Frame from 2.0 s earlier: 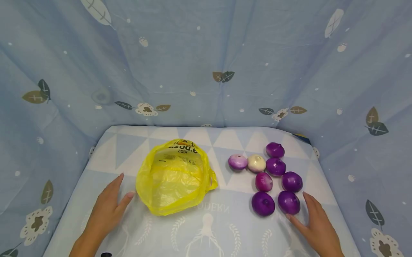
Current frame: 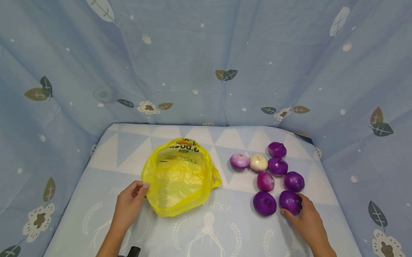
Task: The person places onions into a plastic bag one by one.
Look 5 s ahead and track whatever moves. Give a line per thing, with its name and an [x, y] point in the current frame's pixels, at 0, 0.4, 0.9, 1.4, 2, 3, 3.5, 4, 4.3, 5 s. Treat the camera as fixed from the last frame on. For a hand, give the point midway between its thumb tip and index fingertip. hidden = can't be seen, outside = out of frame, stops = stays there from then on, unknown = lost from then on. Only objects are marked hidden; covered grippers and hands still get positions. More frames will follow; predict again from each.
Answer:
purple onion: [290, 203] [286, 197] [265, 182] [228, 167] [182, 167] [167, 164] stops
right hand: [289, 202] [284, 196] [262, 181] [226, 168] [180, 167] [165, 163] [164, 165] [164, 165] [166, 164] [186, 165]

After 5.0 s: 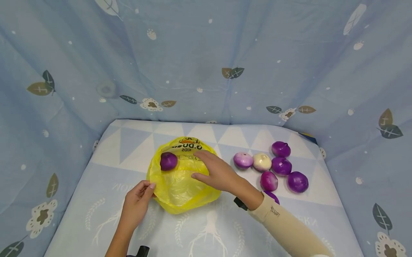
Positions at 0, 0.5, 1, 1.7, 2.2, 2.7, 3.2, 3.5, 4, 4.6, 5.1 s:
purple onion: [273, 198] [273, 198] [273, 198] [273, 198] [267, 210] [267, 210] [265, 212] [259, 212] [247, 204] [214, 185] [194, 173]
right hand: [191, 165] [228, 182] [263, 196] [267, 207] [265, 208] [264, 208] [262, 208] [256, 206] [243, 193] [214, 175] [195, 166]

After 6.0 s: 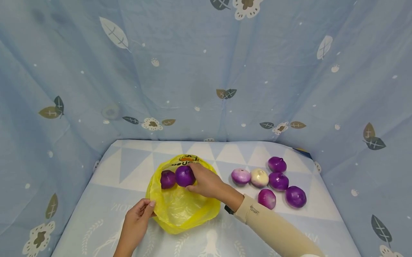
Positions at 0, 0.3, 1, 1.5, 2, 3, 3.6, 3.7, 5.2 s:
right hand: [184, 177] [183, 176] [183, 175] [184, 174] [184, 173] [183, 173] [196, 183] [206, 185] [267, 200]

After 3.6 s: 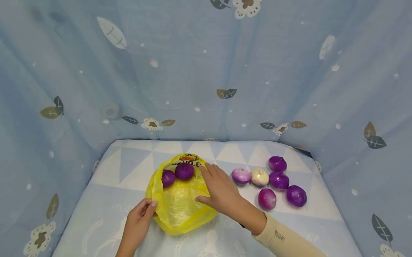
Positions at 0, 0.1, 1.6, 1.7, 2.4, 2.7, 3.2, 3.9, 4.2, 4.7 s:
magenta onion: [267, 199] [267, 199] [267, 199] [267, 199] [268, 198] [267, 198] [267, 198] [271, 202] [274, 203] [279, 209]
right hand: [197, 183] [206, 185] [268, 199] [268, 199] [266, 198] [266, 198] [266, 196] [271, 201] [273, 202] [279, 211]

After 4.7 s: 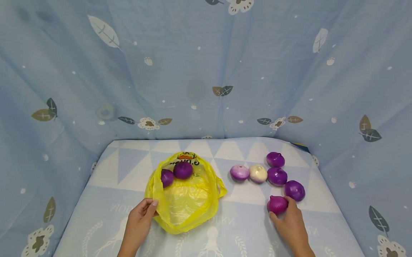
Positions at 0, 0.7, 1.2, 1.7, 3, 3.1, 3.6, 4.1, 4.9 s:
magenta onion: [277, 205] [281, 213] [276, 207] [268, 199] [202, 182] [197, 185] [195, 184] [197, 181] [199, 173]
right hand: [278, 206] [281, 214] [275, 208] [267, 200] [200, 185] [195, 187] [194, 187] [196, 183] [199, 174]

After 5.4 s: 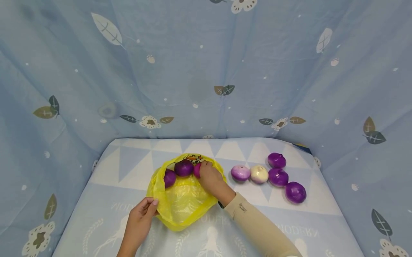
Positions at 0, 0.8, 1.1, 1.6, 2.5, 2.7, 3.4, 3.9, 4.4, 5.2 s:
purple onion: [296, 192] [296, 192] [296, 192] [296, 192] [296, 192] [295, 192] [293, 191] [292, 192] [289, 194] [270, 193]
right hand: [199, 171] [197, 172] [202, 172] [228, 175] [272, 179] [282, 183] [290, 190] [292, 191] [287, 193] [270, 193]

